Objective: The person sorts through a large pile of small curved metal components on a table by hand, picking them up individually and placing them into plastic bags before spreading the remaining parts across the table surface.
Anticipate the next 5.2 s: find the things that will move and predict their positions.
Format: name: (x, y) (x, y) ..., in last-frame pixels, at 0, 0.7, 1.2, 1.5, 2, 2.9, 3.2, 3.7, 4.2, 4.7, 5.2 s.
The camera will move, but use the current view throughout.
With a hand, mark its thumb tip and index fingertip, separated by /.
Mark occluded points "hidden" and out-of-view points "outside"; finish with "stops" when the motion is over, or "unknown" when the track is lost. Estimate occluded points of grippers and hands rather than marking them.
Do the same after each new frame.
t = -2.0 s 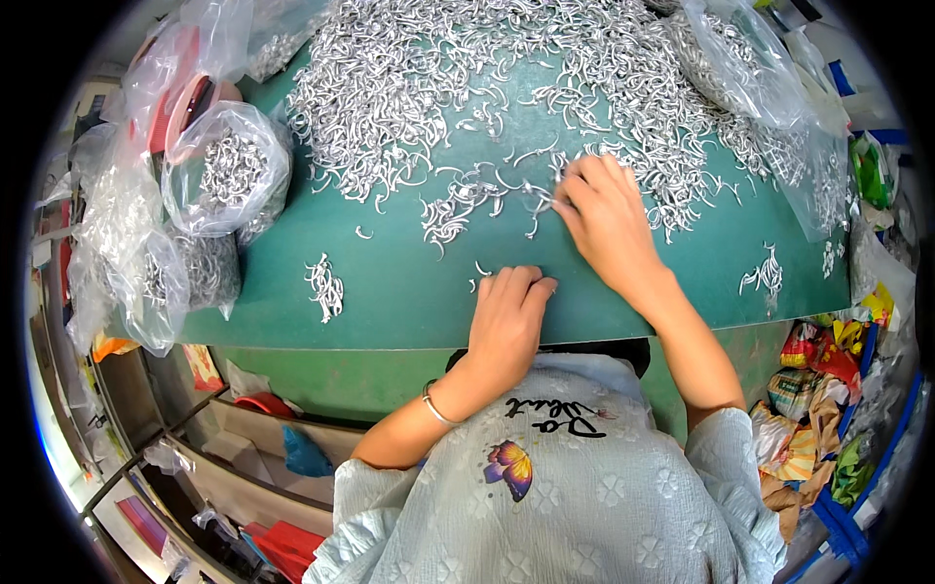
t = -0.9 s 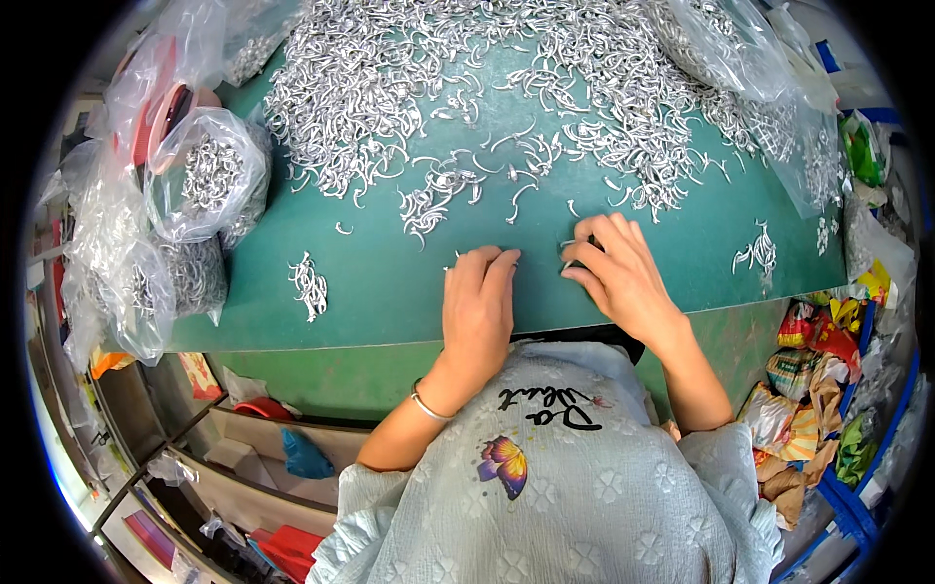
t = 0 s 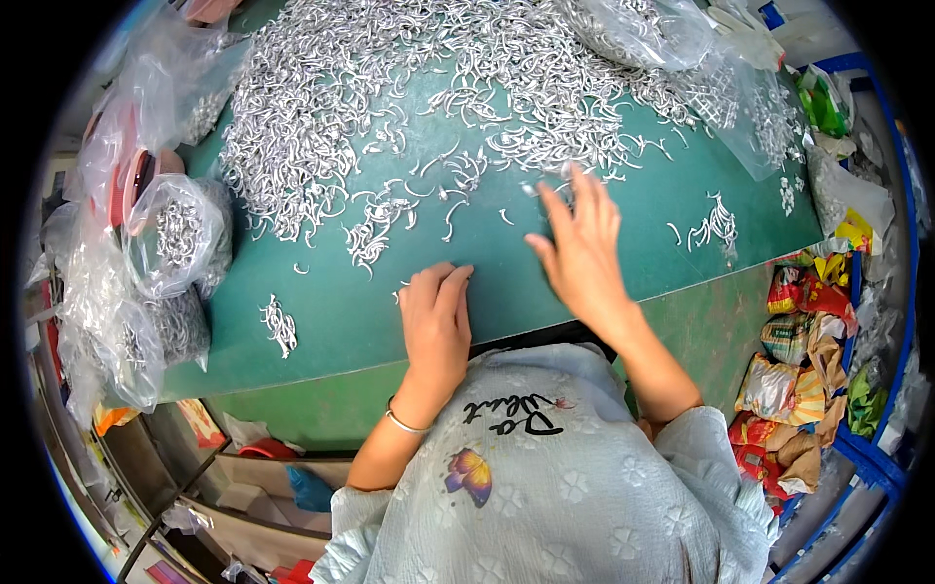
pile of curved metal parts: (431, 95) (418, 99) (410, 102) (420, 99) (427, 99) (427, 99) (437, 84) (439, 76) (441, 93) stops
left hand: (461, 285)/(468, 265) (473, 292)/(480, 275) (473, 301)/(483, 278) (492, 306)/(503, 283) (491, 296)/(491, 273) (470, 306)/(480, 285) (468, 307)/(479, 292) (520, 315)/(543, 296) (510, 300)/(535, 273) (488, 287)/(501, 266) (533, 271)/(545, 240)
right hand: (534, 232)/(546, 184) (539, 216)/(533, 204) (541, 249)/(529, 231) (544, 193)/(545, 180) (571, 269)/(570, 250) (647, 222)/(658, 204) (512, 237)/(534, 180) (571, 230)/(580, 182) (601, 196)/(597, 181) (596, 217)/(601, 206) (585, 274)/(591, 257)

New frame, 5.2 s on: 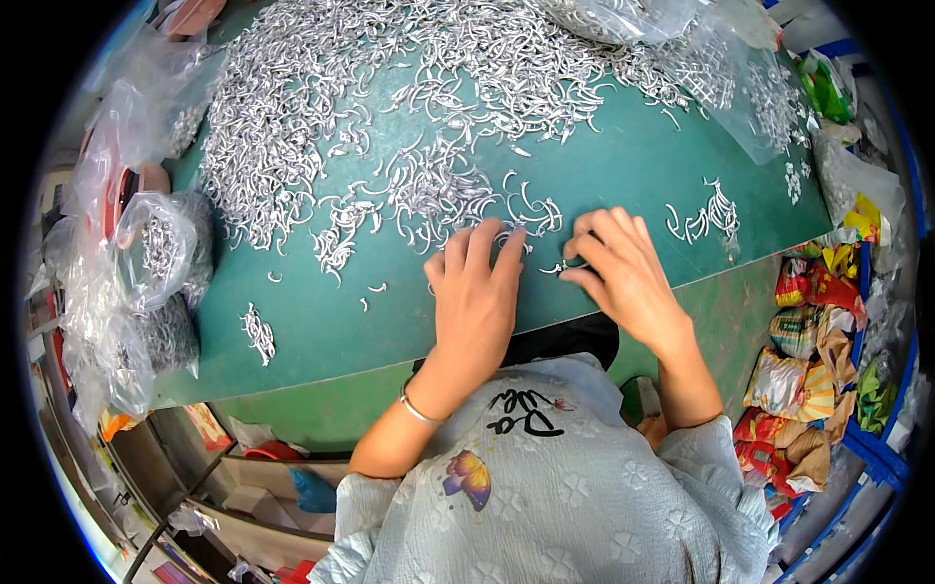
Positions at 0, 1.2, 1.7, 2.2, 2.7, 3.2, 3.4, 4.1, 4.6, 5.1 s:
bunch of curved metal hooks: hidden hidden hidden hidden hidden hidden hidden (537, 245) (520, 243) (483, 263)
left hand: (511, 272)/(521, 238) (474, 299)/(478, 280) (562, 317)/(578, 297) (521, 287)/(523, 264) (547, 285)/(552, 268) (563, 302)/(579, 274) (550, 305)/(565, 272) (496, 259)/(511, 230) (465, 258)/(472, 233) (427, 235)/(427, 211)
right hand: (569, 273)/(574, 255) (605, 238)/(605, 221) (603, 269)/(606, 263) (582, 288)/(588, 273) (582, 278)/(585, 262) (598, 211)/(606, 205) (591, 223)/(598, 212) (546, 256)/(541, 229) (521, 254)/(512, 214) (492, 282)/(476, 244)

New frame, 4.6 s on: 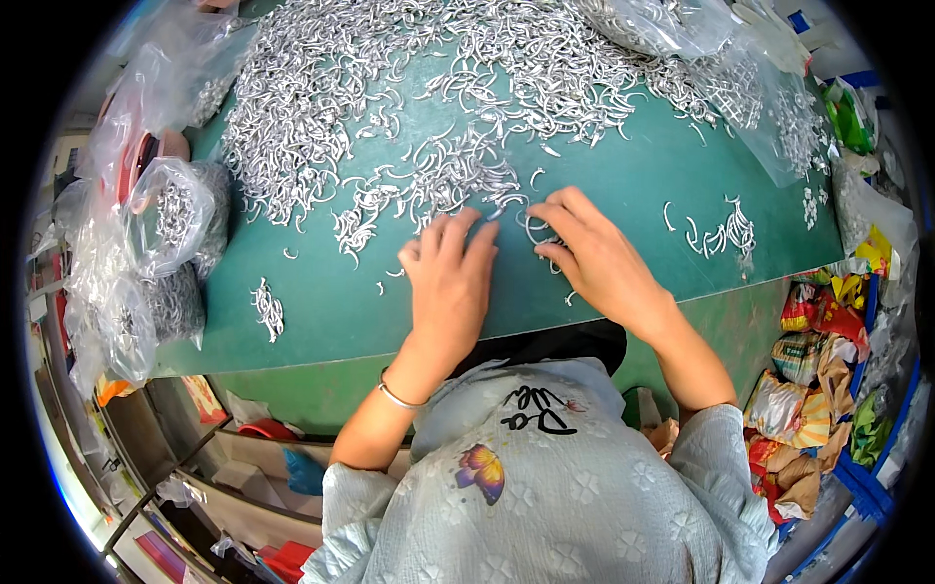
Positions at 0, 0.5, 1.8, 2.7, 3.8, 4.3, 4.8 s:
bunch of curved metal hooks: (541, 241) (500, 259) (509, 260) (496, 267) (518, 270) (478, 281) (428, 307)
left hand: (484, 250)/(494, 226) (448, 225)/(451, 201) (414, 267)/(403, 247) (459, 290)/(459, 261) (512, 291)/(510, 249) (462, 324)/(459, 275) (432, 320)/(428, 292)
right hand: (540, 251)/(535, 211) (510, 276)/(498, 237) (548, 262)/(553, 235) (522, 253)/(535, 242) (548, 240)/(555, 232) (519, 301)/(506, 255) (454, 317)/(437, 286)

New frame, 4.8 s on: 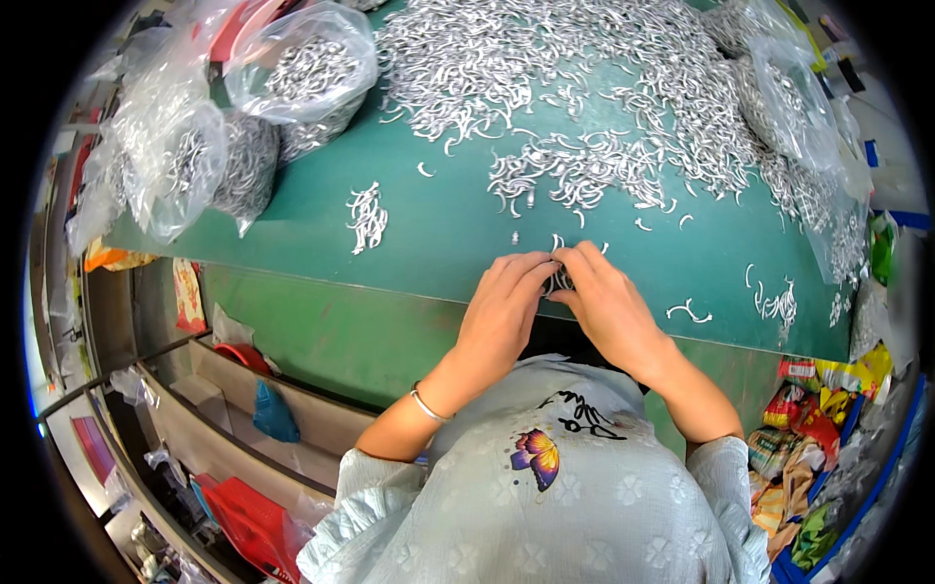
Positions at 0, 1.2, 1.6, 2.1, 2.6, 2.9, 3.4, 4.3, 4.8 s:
pile of curved metal parts: (570, 80) (570, 80) (570, 80) (570, 80) (566, 59) (566, 60) (567, 64) (559, 71) (557, 55)
bunch of curved metal hooks: (557, 276) (420, 239) (383, 203) (370, 197) (371, 217) stops
left hand: (537, 292)/(554, 264) (447, 251)/(446, 232) (431, 222)/(426, 201) (404, 207)/(404, 187) (550, 210)/(569, 155) (546, 167)/(559, 141) (516, 152)/(533, 114) (562, 276)/(576, 260) (563, 283)/(577, 265)
right hand: (559, 296)/(558, 262) (457, 183)/(460, 175) (508, 172)/(509, 161) (535, 187)/(539, 180) (613, 182)/(619, 150) (643, 179)/(646, 157) (619, 214)/(626, 200) (629, 174)/(629, 164) (632, 119)/(634, 130)

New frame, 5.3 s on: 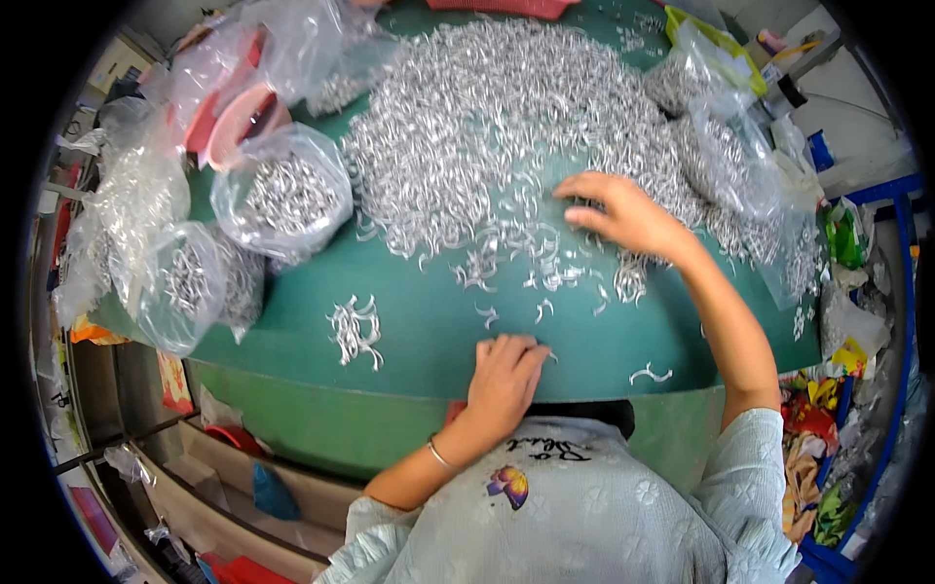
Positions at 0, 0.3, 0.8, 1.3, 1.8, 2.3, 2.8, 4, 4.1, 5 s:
pile of curved metal parts: (511, 134) (511, 134) (511, 134) (511, 134) (511, 134) (511, 134) (520, 153) stops
left hand: (535, 365)/(545, 350) (524, 362)/(530, 349) (527, 368)/(532, 354) (505, 358)/(511, 346) (563, 375)/(571, 352) (558, 366)/(561, 349) (520, 359)/(524, 348) (527, 378)/(532, 359) (519, 370)/(521, 355) (480, 364)/(505, 332)
right hand: (563, 215)/(551, 183) (588, 306)/(576, 291) (559, 248)/(564, 244) (598, 358)/(601, 351) (583, 294)/(583, 288) (596, 323)/(597, 315) (598, 280)/(607, 255) (585, 299)/(587, 290) (584, 301)/(587, 293) (567, 360)/(573, 353)

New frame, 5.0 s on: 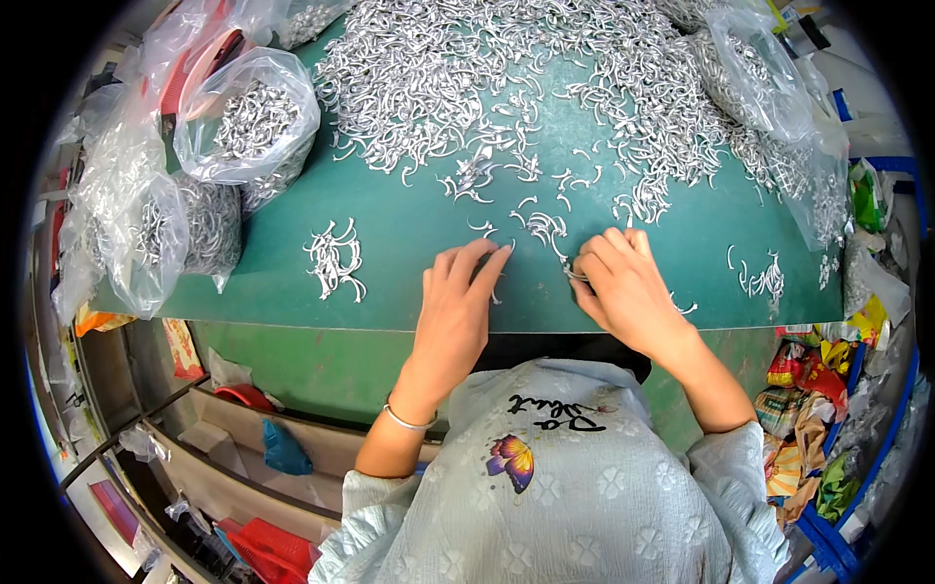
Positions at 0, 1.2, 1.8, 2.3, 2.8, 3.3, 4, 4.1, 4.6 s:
pile of curved metal parts: (519, 76) (519, 76) (519, 76) (519, 76) (519, 76) (519, 76) (494, 59) (495, 52) (511, 80)
small cluster of curved metal hooks: hidden (496, 268) (370, 257) (376, 265) stops
small metal piece: hidden hidden hidden (598, 132) (554, 158) (753, 180) hidden hidden hidden
left hand: (477, 292)/(503, 254) (517, 312)/(517, 265) (405, 260)/(405, 245) (477, 234)/(468, 181) (494, 243)/(501, 203) (474, 239)/(482, 204) (445, 140)/(403, 71) (454, 134)/(419, 76) (537, 202)/(560, 165)
right hand: (576, 286)/(583, 278) (529, 284)/(527, 274) (548, 202)/(535, 168) (595, 139)/(591, 127) (558, 169)/(558, 155) (759, 188)/(752, 182) (783, 49)/(788, 31) (614, 71)/(596, 21) (625, 148)/(615, 127)

